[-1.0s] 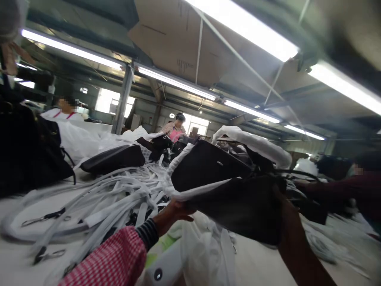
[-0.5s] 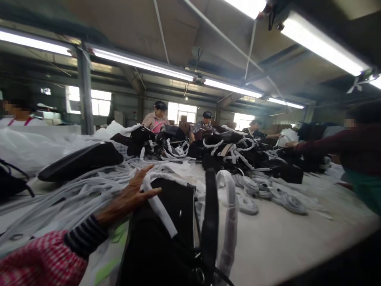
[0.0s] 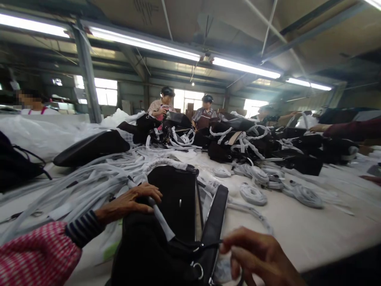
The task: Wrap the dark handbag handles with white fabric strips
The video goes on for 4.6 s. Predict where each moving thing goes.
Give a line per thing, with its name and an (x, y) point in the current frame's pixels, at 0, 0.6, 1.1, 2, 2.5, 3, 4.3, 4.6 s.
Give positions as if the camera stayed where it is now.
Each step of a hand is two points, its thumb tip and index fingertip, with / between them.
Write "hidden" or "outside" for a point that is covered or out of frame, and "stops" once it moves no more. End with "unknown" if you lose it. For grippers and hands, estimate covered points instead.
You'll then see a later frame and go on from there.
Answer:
black handbag with white-wrapped handles: (164, 230) (168, 229) (169, 222) (165, 220) (158, 223) (162, 214) (162, 218) (167, 215)
left hand: (153, 211)/(159, 205) (187, 191)/(197, 193) (191, 206)/(191, 205) (191, 214)/(187, 209) (170, 198)/(173, 200) (169, 200)/(174, 200) (179, 199)/(185, 193) (186, 212)/(185, 206)
right hand: (223, 236)/(215, 239) (189, 208)/(195, 211) (192, 220)/(185, 214) (196, 224)/(193, 222) (190, 217)/(188, 212) (184, 197)/(181, 197) (193, 205)/(191, 207) (194, 211)/(191, 212)

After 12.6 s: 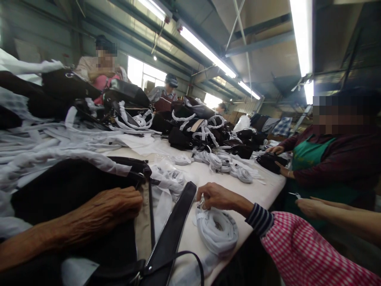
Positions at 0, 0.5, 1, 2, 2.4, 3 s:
black handbag with white-wrapped handles: hidden (83, 242) (79, 246) (70, 256) (74, 255) (76, 257)
coiled white-wrapped strap: (217, 228) (221, 233) (177, 248) (159, 250) (161, 247) (162, 246)
right hand: (205, 209)/(198, 205) (209, 205)/(205, 210) (166, 213)/(160, 220) (152, 218)/(152, 217) (149, 221)/(149, 220) (146, 224)/(147, 222)

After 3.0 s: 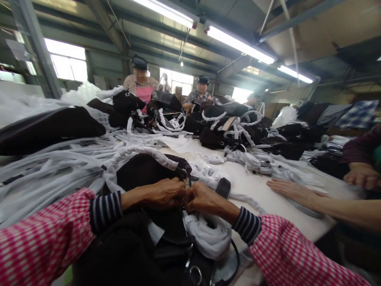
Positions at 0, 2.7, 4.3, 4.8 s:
black handbag with white-wrapped handles: (149, 225) (143, 228) hidden (173, 185)
right hand: (191, 212)/(192, 210) (191, 178)/(191, 183) (100, 232)/(109, 233) unknown

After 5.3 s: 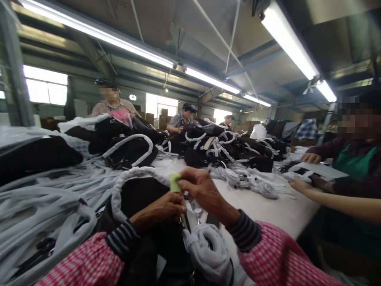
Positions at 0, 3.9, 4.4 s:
black handbag with white-wrapped handles: (155, 234) hidden (139, 208)

